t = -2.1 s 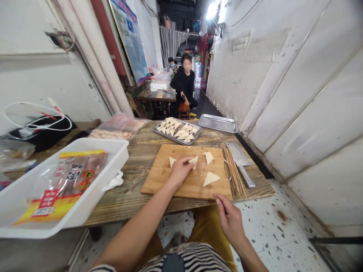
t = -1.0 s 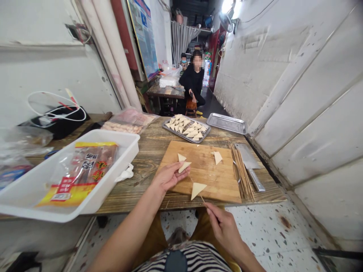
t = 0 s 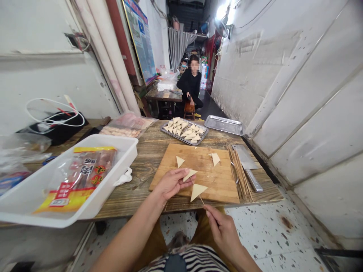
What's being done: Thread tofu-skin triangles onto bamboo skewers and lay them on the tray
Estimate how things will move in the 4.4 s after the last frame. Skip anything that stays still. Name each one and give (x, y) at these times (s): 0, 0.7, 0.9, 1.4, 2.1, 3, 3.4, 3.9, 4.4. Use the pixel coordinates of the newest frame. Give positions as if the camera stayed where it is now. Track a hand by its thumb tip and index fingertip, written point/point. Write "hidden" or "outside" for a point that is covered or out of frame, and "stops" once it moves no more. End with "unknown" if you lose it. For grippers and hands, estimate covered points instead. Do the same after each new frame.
bamboo skewer: (202, 200) (209, 194) (217, 193) (214, 195) (196, 204) stops
tofu-skin triangle: (197, 190) (205, 182) (213, 182) (210, 185) (192, 195) stops
tofu-skin triangle: (190, 174) (201, 173) (209, 174) (206, 176) (186, 186) stops
tofu-skin triangle: (180, 161) (180, 161) (181, 160) (176, 163) (176, 171) (177, 170) (179, 171) (181, 172) (182, 174)
left hand: (188, 171)/(191, 170) (186, 166)/(188, 162) (181, 163)/(184, 153) (181, 168)/(176, 161) (174, 169)/(176, 168) (176, 168)/(178, 167) (178, 169)/(180, 169) (180, 171)/(182, 170) (182, 172)/(183, 171)
right hand: (209, 215)/(202, 206) (215, 205)/(210, 197) (223, 205)/(217, 198) (220, 207)/(215, 201) (205, 220)/(198, 211) stops

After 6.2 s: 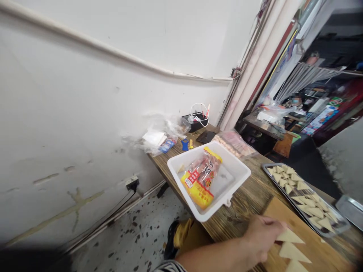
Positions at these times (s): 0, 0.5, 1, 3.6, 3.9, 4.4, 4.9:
tofu-skin triangle: (289, 236) (278, 224) hidden hidden hidden hidden hidden
left hand: (292, 223)/(289, 230) (282, 220)/(279, 218) (201, 164)/(201, 159) outside/(317, 259) outside/(329, 268) outside outside

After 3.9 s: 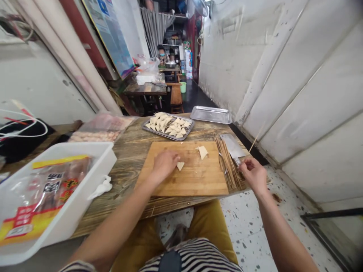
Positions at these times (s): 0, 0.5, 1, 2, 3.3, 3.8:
bamboo skewer: (252, 146) (239, 165) (224, 181) (186, 189) stops
tofu-skin triangle: (203, 152) (204, 152) (200, 155) (173, 162) (175, 163) (178, 163)
left hand: (181, 155)/(181, 154) (207, 156)/(203, 153) (199, 161)/(201, 154) (168, 163)/(170, 161) (171, 165)/(172, 163) (173, 165)/(174, 164)
right hand: (243, 163)/(242, 163) (238, 175)/(236, 173) (224, 188)/(219, 181) (197, 210)/(191, 201) (197, 209)/(190, 199) (196, 206)/(188, 197)

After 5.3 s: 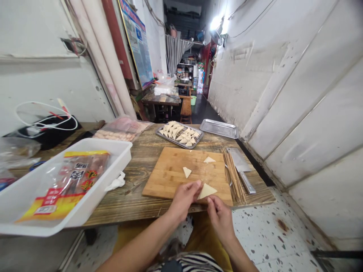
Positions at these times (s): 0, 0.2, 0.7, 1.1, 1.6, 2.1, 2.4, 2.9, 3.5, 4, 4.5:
bamboo skewer: (204, 184) (209, 182) (206, 186) (200, 187) (198, 188) (199, 189) (197, 189) (190, 189) stops
tofu-skin triangle: (187, 172) (188, 172) (184, 173) (185, 169) (177, 172) (172, 164) (173, 165) (175, 166) (177, 170) (178, 170) (179, 171)
tofu-skin triangle: (206, 190) (212, 192) (209, 196) (205, 198) (203, 199) (203, 199) (201, 199) (196, 201) stops
left hand: (201, 181)/(202, 183) (191, 174)/(191, 167) (187, 176)/(184, 173) (183, 168)/(184, 165) (179, 159)/(189, 163) (173, 165)/(175, 159) (173, 166)/(174, 164) (173, 165)/(175, 161) (174, 169)/(176, 166) (175, 169)/(177, 167) (176, 170)/(178, 168)
right hand: (209, 199)/(205, 203) (214, 200)/(210, 203) (213, 205)/(208, 208) (208, 206)/(204, 209) (205, 208)/(201, 211) (205, 208)/(201, 209) (204, 207)/(199, 208) (200, 210)/(195, 213) stops

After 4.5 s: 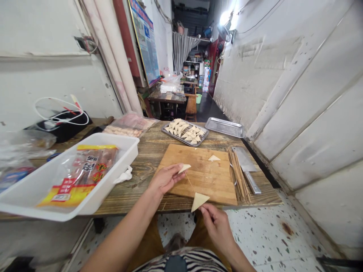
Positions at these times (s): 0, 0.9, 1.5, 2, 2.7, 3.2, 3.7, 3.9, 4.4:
bamboo skewer: (193, 188) (194, 187) (197, 187) (209, 182) (229, 186) (210, 190) (207, 189) stops
tofu-skin triangle: (184, 168) (189, 170) (195, 175) (208, 177) (228, 180) (208, 185) (206, 184) stops
tofu-skin triangle: (199, 200) (199, 200) (201, 198) (211, 189) (230, 192) (212, 198) (209, 197) stops
tofu-skin triangle: (214, 158) (214, 158) (214, 158) (214, 158) (222, 161) (198, 161) stops
left hand: (181, 167)/(184, 165) (185, 169)/(188, 166) (192, 174)/(194, 173) (198, 163)/(198, 160) (222, 162)/(222, 159) (197, 160)/(198, 158) stops
right hand: (203, 209)/(198, 211) (204, 208)/(197, 207) (206, 206)/(199, 208) (215, 197)/(210, 199) (233, 200)/(227, 203) (217, 206)/(212, 209) (213, 205)/(208, 207) stops

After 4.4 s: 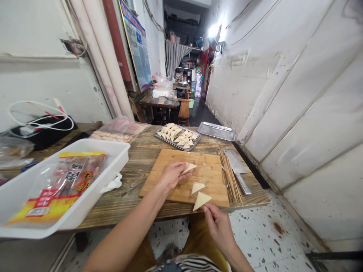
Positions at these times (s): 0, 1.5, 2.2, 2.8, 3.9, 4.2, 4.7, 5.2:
bamboo skewer: (199, 192) (197, 190) (193, 183) (186, 181) (190, 163) hidden hidden hidden
tofu-skin triangle: (197, 187) (195, 185) (190, 177) (183, 176) (186, 158) hidden hidden hidden
tofu-skin triangle: (201, 199) (199, 197) (195, 188) (188, 187) (192, 168) hidden hidden hidden
tofu-skin triangle: (189, 167) (190, 171) (186, 171) (178, 167) (179, 150) hidden hidden hidden
left hand: (189, 165)/(189, 164) (187, 169)/(190, 168) (187, 169)/(187, 168) (181, 168)/(181, 167) (175, 176)/(174, 171) (162, 181)/(163, 172) stops
right hand: (205, 207)/(199, 209) (203, 207)/(198, 204) (202, 199)/(197, 200) (195, 198)/(191, 201) (199, 176)/(196, 176) (191, 140)/(191, 144) (182, 132)/(184, 131) (186, 107)/(188, 116)

